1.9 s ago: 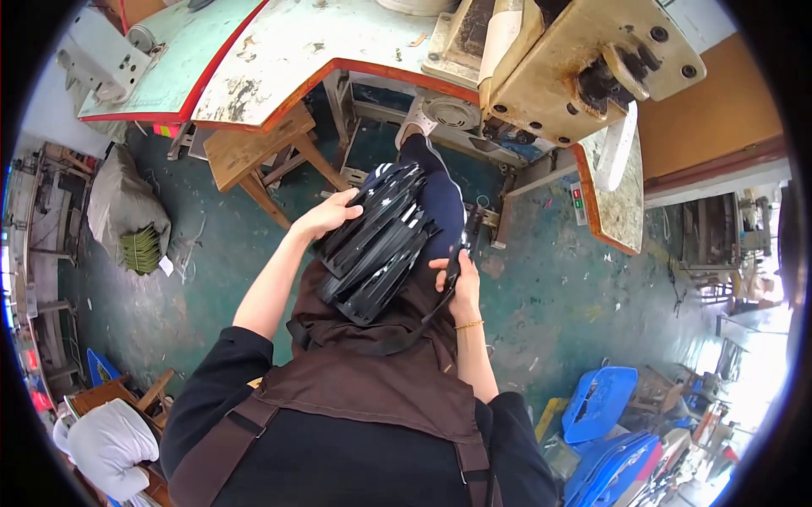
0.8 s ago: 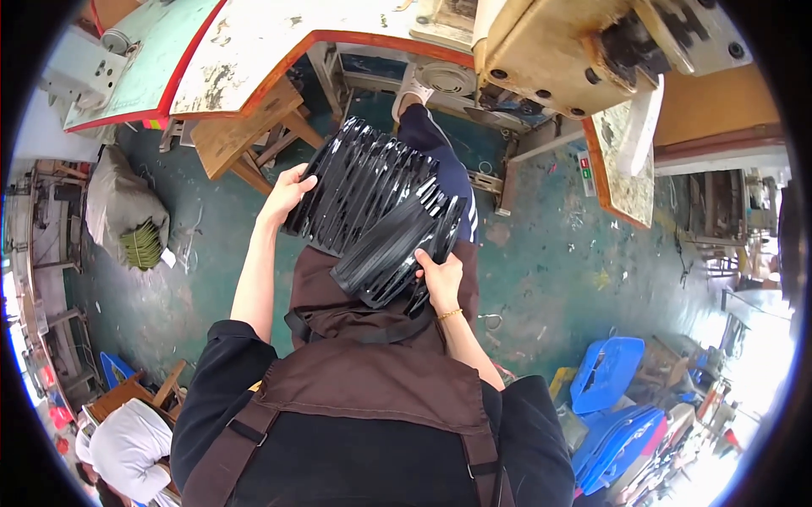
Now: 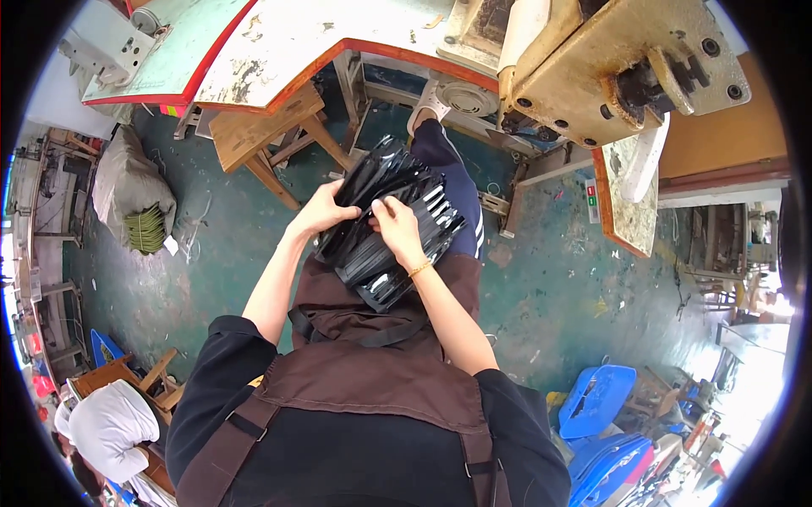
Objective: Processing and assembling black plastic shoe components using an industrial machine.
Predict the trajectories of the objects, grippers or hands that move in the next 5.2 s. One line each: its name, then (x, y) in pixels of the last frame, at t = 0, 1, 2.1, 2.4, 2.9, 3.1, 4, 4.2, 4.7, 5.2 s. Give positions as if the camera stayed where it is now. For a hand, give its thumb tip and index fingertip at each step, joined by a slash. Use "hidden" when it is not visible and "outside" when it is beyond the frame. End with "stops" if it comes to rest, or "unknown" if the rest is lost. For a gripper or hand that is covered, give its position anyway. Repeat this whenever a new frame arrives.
pleated sheet of glossy black strips: (368, 190) (429, 262) (425, 255) (418, 251) (427, 241) (433, 233) (405, 217) (390, 212) (504, 228) (474, 203)
bundle of glossy black strips: (396, 251) (623, 117) (633, 117) (633, 117) hidden hidden hidden hidden hidden hidden
left hand: (362, 211)/(357, 193) (384, 264)/(415, 254) (418, 269)/(424, 270) (385, 208)/(384, 197) (381, 229)/(381, 216) (390, 218)/(390, 204) (354, 189)/(349, 163) (353, 191)/(365, 170) (463, 186)/(467, 172) (464, 187)/(466, 180)
right hand: (378, 203)/(375, 213) (668, 141)/(670, 135) (507, 231)/(515, 228) (586, 204)/(602, 228) (499, 217)/(489, 216) (474, 224)/(475, 226) (497, 257)/(511, 225) (486, 254)/(506, 200) (587, 243)/(601, 222) (625, 298)/(659, 167)

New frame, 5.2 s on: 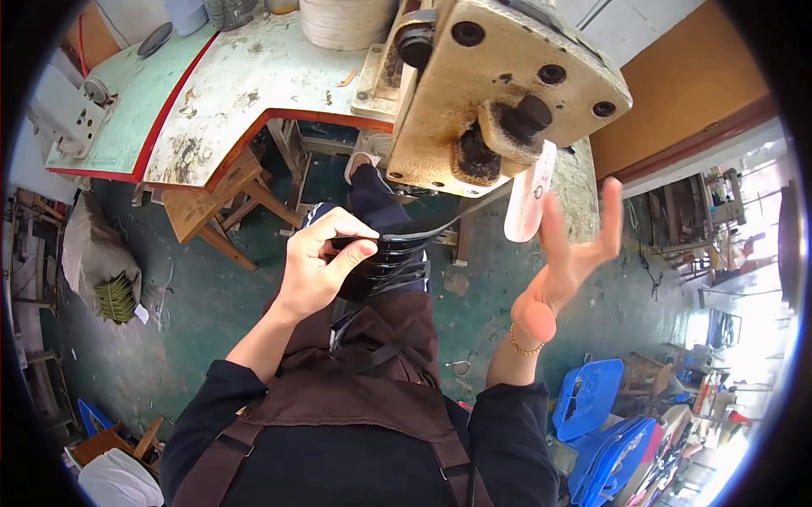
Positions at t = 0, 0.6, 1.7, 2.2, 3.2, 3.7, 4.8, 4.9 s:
pleated sheet of glossy black strips: (387, 260) (437, 243) (370, 228) (320, 230) (353, 275) (408, 283) (478, 272) (472, 271)
left hand: (376, 246)/(376, 240) (394, 222)/(382, 214) (297, 193)/(282, 199) (238, 195)/(229, 204) (342, 258)/(332, 247) (331, 232)/(335, 231) (412, 218)/(403, 241) (404, 210)/(397, 234)
right hand: (529, 332)/(562, 189) (526, 243)/(533, 235) (490, 212)/(497, 195) (429, 210)/(440, 196) (420, 292)/(430, 265) (505, 272)/(504, 257) (578, 274)/(587, 262) (573, 273)/(580, 261)

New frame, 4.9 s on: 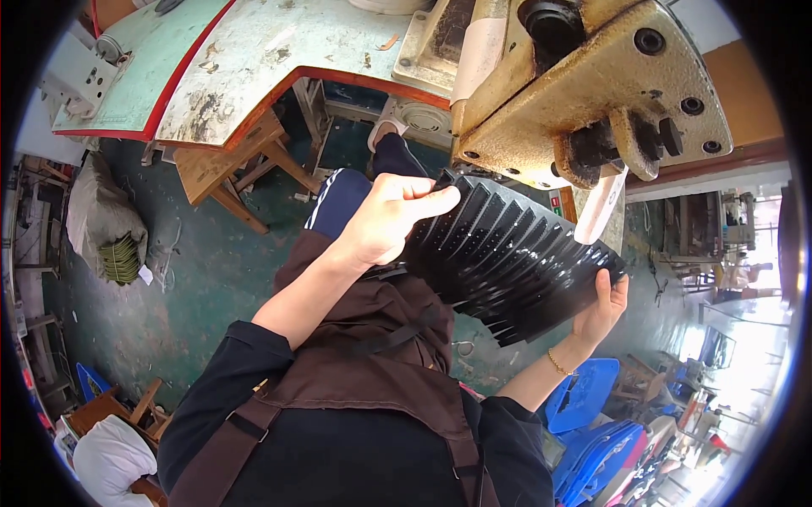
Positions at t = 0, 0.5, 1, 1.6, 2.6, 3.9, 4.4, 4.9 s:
pleated sheet of glossy black strips: (510, 262) (478, 245) (454, 230) (435, 232) (401, 227) (343, 217) stops
left hand: (451, 191)/(443, 217) (406, 183)/(421, 185) (377, 174)/(386, 172) (349, 173)/(359, 171) (294, 165)/(301, 161) (210, 168)/(217, 160) (212, 174)/(220, 168) (217, 180)/(226, 173)
right hand: (601, 275)/(610, 264) (580, 260)/(586, 246) (552, 250)/(561, 236) (549, 245)/(562, 223) (514, 232)/(533, 226) (456, 211)/(462, 220) (452, 206)/(454, 212) (454, 205)/(457, 220)

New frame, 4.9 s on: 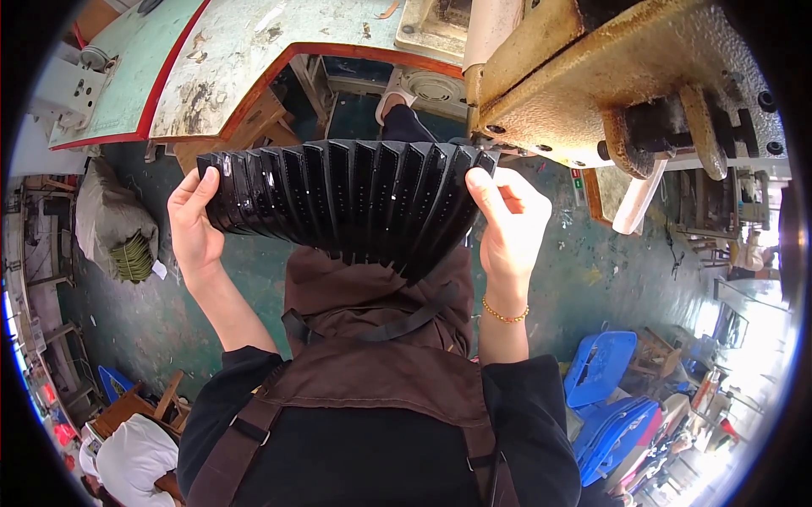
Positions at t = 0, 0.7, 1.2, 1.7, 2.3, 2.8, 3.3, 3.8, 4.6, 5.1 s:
pleated sheet of glossy black strips: (349, 203) (325, 238) (307, 281) (254, 192) (468, 251) (498, 238) (463, 226) (484, 217) (496, 192) (422, 177)
loose black plastic strips: hidden (461, 244) (424, 242) (582, 212) hidden hidden hidden hidden hidden hidden
left hand: (211, 172)/(220, 164) (318, 320)/(297, 269) (234, 228)/(199, 214) (159, 174)/(142, 169) (424, 206)/(418, 214) (487, 205)/(476, 195) (476, 179)/(432, 148) (465, 177)/(448, 161) (423, 152)/(410, 164) (319, 147)/(311, 161)
right hand: (471, 180)/(475, 197) (302, 308)/(300, 286) (456, 236)/(455, 221) (578, 236)/(587, 229) (675, 275)/(616, 198) (535, 313)/(546, 303) (471, 304)/(478, 294) (536, 283)/(549, 272) (590, 215)/(603, 201) (544, 177)/(555, 160)

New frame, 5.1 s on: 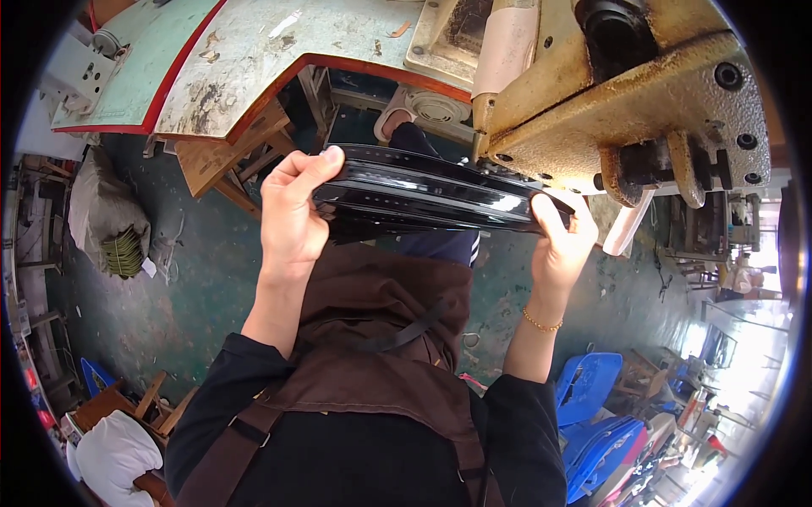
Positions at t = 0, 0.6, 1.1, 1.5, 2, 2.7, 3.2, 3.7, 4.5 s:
pleated sheet of glossy black strips: (425, 196) (368, 195) (390, 200) (379, 198) (376, 216) (479, 255) (469, 240) (513, 219) (416, 177)
left hand: (328, 161)/(320, 174) (261, 167)/(252, 185) (287, 170)/(275, 192) (267, 172)/(258, 194) (275, 180)/(264, 200) (469, 229)/(463, 203) (465, 198)/(441, 175) (473, 195)/(456, 193) (338, 124)/(346, 132)
right hand: (540, 202)/(551, 186) (472, 195)/(497, 195) (497, 203)/(521, 200) (483, 191)/(505, 177) (468, 235)/(489, 210) (481, 334)/(495, 332) (471, 315)/(484, 309) (593, 252)/(604, 240) (507, 217)/(518, 191)

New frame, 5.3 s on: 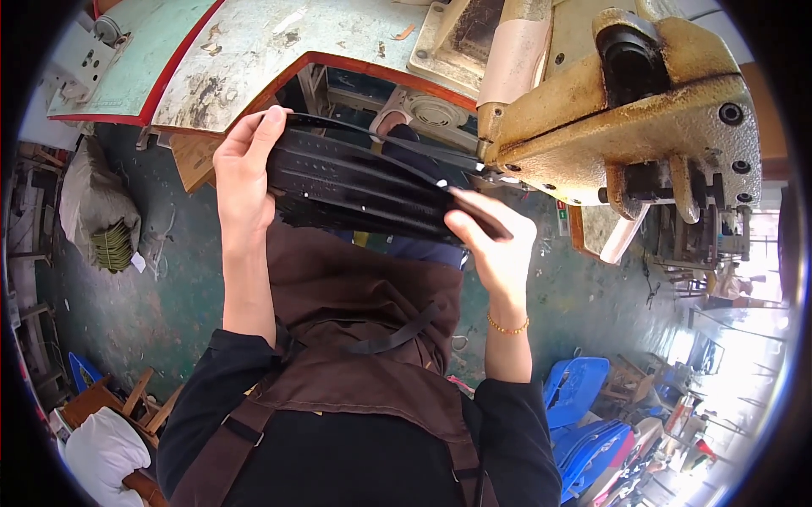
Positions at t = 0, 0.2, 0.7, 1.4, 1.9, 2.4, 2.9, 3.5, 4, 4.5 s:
pleated sheet of glossy black strips: (362, 184) (416, 235) (499, 279) (471, 248) (490, 241) (492, 215) (415, 182) (370, 207) (486, 279) (472, 256)
single black plastic strip: (374, 134) (264, 120) (437, 226) (440, 190) (429, 177) (402, 158) (303, 125) (263, 177) (425, 222) (436, 199)
single black plastic strip: hidden hidden hidden hidden hidden hidden hidden (358, 127) (439, 225) (452, 201)
left hand: (268, 114)/(278, 123) (197, 128)/(212, 144) (479, 257)/(465, 240) (475, 203)/(454, 193) (476, 203)/(460, 197) (453, 172)/(444, 179) (349, 114)/(353, 124) (245, 112)/(255, 119) (460, 251)/(454, 237) (471, 214)/(468, 200)
right hand: (449, 229)/(456, 208) (514, 288)/(530, 273) (544, 335)/(552, 329) (468, 320)/(477, 307) (546, 290)/(555, 278) (573, 240)/(582, 222) (514, 225)/(516, 210) (453, 233)/(457, 209) (537, 344)/(546, 332) (475, 323)/(481, 316)

